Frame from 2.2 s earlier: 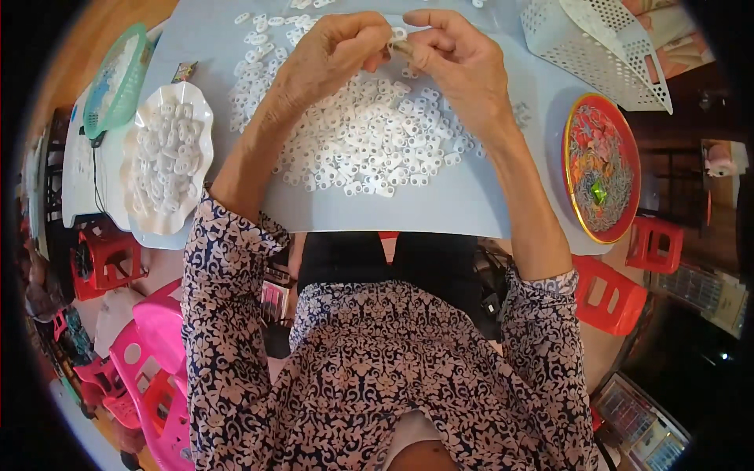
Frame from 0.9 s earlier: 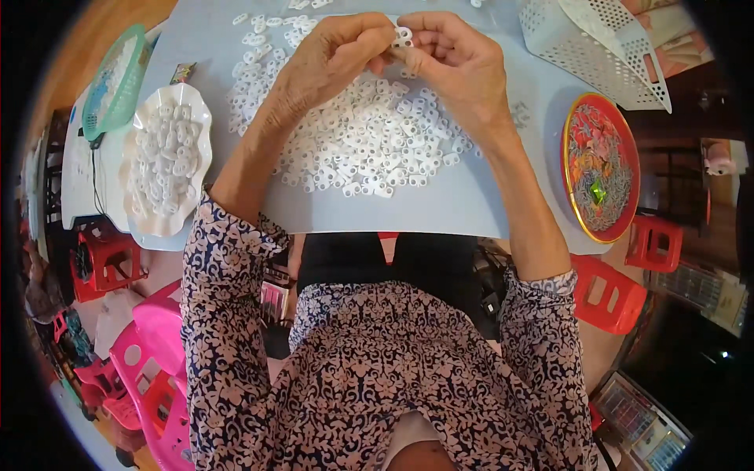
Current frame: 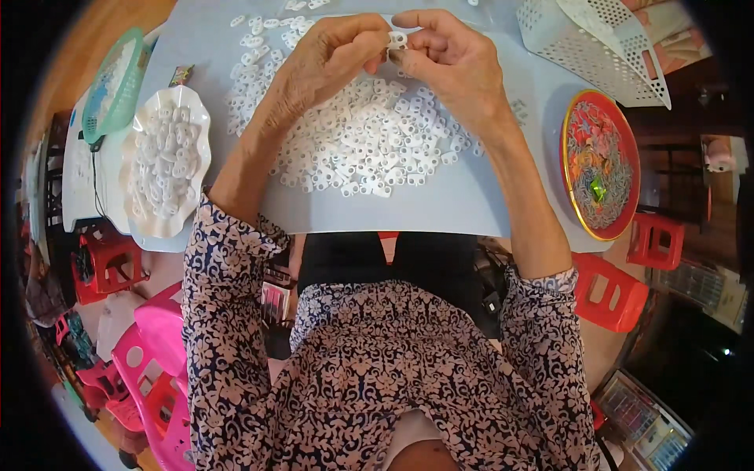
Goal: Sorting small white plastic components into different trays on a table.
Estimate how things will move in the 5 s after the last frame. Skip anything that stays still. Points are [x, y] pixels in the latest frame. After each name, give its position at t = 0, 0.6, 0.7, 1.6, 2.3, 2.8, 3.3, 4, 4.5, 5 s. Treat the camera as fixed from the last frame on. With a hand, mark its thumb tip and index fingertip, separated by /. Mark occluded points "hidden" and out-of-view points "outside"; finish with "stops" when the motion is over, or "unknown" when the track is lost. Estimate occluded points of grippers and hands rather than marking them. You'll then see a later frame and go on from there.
left hand: [377, 35]/[371, 60] [380, 34]/[379, 58] [383, 34]/[383, 57] [380, 33]/[385, 54] [385, 41]/[381, 65] [384, 40]/[383, 63] [382, 42]/[380, 63] [379, 37]/[376, 60] [382, 39]/[382, 64] [385, 41]/[383, 65]

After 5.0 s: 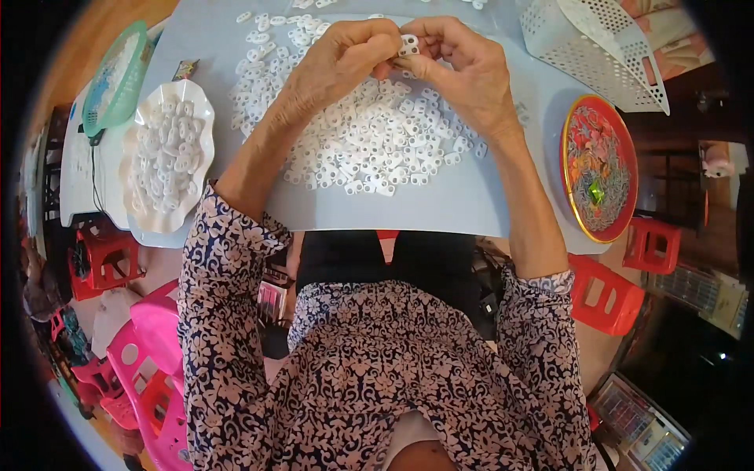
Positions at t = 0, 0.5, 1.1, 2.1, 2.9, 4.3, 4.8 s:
white oval plastic shell: [409, 41] [413, 43] [410, 31] [395, 13] [396, 12] [401, 18] [401, 19]
small white plastic insert: [409, 51] [415, 50] [412, 37] [416, 40] [418, 36] stops
left hand: [390, 42]/[387, 65] [395, 43]/[394, 67] [397, 35]/[398, 56] [379, 16]/[388, 43] [378, 17]/[396, 31] [387, 24]/[397, 47] [383, 21]/[394, 46]
right hand: [401, 65]/[405, 34] [401, 62]/[410, 39] [409, 46]/[408, 29] [416, 45]/[411, 38] [417, 43]/[411, 47] [419, 40]/[414, 50] [417, 44]/[416, 52]

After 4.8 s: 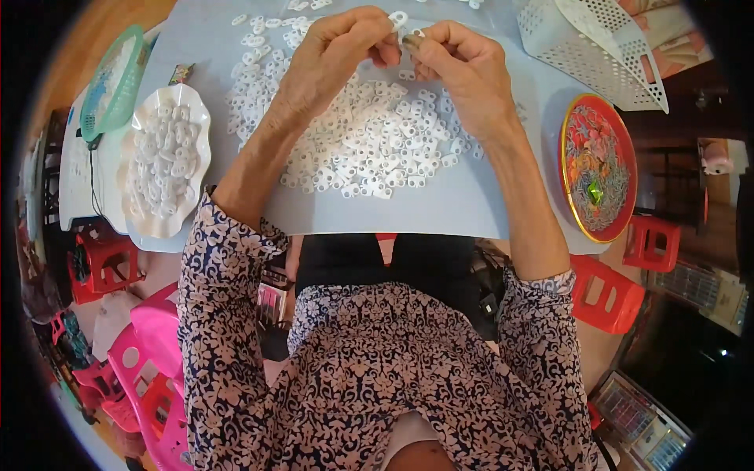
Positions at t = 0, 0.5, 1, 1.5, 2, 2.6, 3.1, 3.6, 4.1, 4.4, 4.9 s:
white oval plastic shell: [397, 20] [401, 28] [400, 26] [400, 27] [400, 28] [403, 28] [398, 32] [404, 41] [409, 49] [414, 52] [402, 51]
small white plastic insert: [417, 34] [415, 37] [414, 37] [407, 37] [403, 41] [403, 42] [402, 42] [409, 48] [412, 55] [417, 56] [404, 58]
left hand: [379, 23]/[390, 47] [387, 33]/[389, 51] [387, 32]/[388, 48] [385, 32]/[387, 52] [386, 32]/[388, 52] [386, 34]/[398, 52] [383, 33]/[391, 56] [388, 39]/[395, 60] [392, 46]/[387, 63] [396, 46]/[389, 67] [388, 47]/[383, 67]
right hand: [413, 46]/[412, 53] [414, 46]/[411, 58] [410, 47]/[409, 58] [408, 43]/[404, 49] [417, 39]/[411, 29] [418, 38]/[413, 27] [398, 56]/[404, 24] [395, 64]/[405, 34] [395, 68]/[411, 48] [400, 68]/[416, 51] [405, 64]/[401, 46]

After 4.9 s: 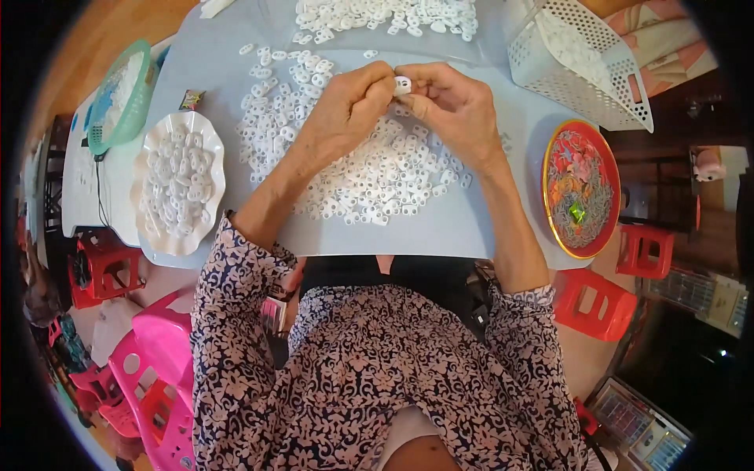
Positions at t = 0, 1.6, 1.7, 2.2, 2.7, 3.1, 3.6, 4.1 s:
white oval plastic shell: [402, 84] [366, 86] [368, 86] [390, 69] [392, 78] stops
small white plastic insert: [403, 91] hidden hidden [401, 70] hidden hidden hidden hidden
left hand: [389, 80]/[383, 98] [352, 45]/[367, 57] [358, 49]/[369, 59] [385, 70]/[391, 79] [386, 83]/[392, 93] [385, 82]/[390, 93] [391, 87]/[391, 95] [391, 79]/[397, 90]
right hand: [404, 97]/[400, 79] [408, 77]/[404, 72] [408, 74]/[406, 69] [410, 72]/[405, 79] [428, 85]/[423, 87] [459, 67]/[456, 61] [460, 71]/[464, 71] [437, 75]/[436, 74]

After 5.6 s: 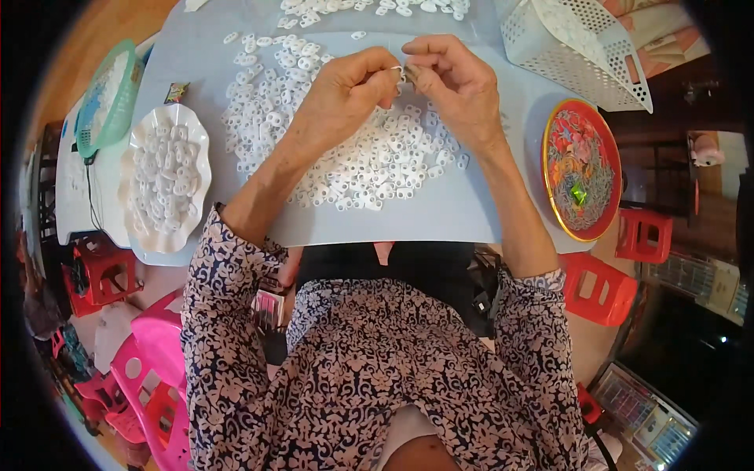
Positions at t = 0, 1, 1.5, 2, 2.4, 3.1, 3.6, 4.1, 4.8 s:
white oval plastic shell: [397, 71] [395, 67] [401, 66] [312, 47] [325, 54] [347, 66] [370, 70] [393, 75] [335, 90]
small white plastic insert: [403, 78] [401, 74] [407, 72] [431, 54] [436, 52] hidden hidden hidden [399, 71]
left hand: [394, 72]/[395, 89] [392, 73]/[396, 86] [394, 70]/[397, 85] [335, 31]/[338, 28] [355, 31]/[354, 31] [367, 53]/[366, 55] [430, 83]/[429, 81] [418, 81]/[418, 79] [322, 91]/[320, 86]
right hand: [413, 69]/[407, 52] [411, 62]/[407, 70] [411, 61]/[409, 71] [435, 47]/[429, 47] [440, 42]/[434, 39] [449, 39]/[441, 35] [520, 25]/[506, 25] [486, 22]/[474, 24] [404, 71]/[394, 68]

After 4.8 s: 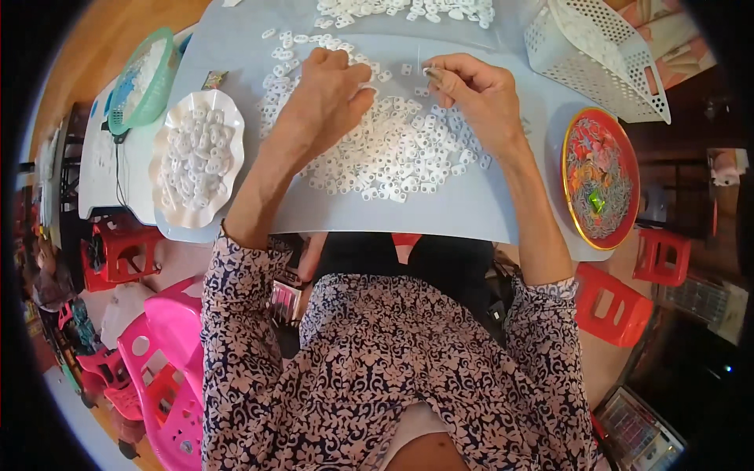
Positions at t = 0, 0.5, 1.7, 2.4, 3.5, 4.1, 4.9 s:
white oval plastic shell: [368, 88] [391, 76] [426, 62] [415, 54] [414, 56] [421, 64] [423, 61]
small white plastic insert: [429, 73] [422, 79] [461, 52] [439, 64] [424, 77] [427, 77] [423, 73]
left hand: [356, 88]/[354, 84] [382, 89]/[380, 83] [423, 71]/[426, 70] [410, 53]/[418, 48] [405, 49]/[421, 46] [415, 57]/[418, 60] [413, 56]/[411, 75]
right hand: [433, 73]/[424, 70] [431, 74]/[422, 76] [470, 52]/[454, 40] [442, 63]/[436, 50] [435, 75]/[431, 48] [438, 79]/[434, 46] [435, 72]/[433, 47]

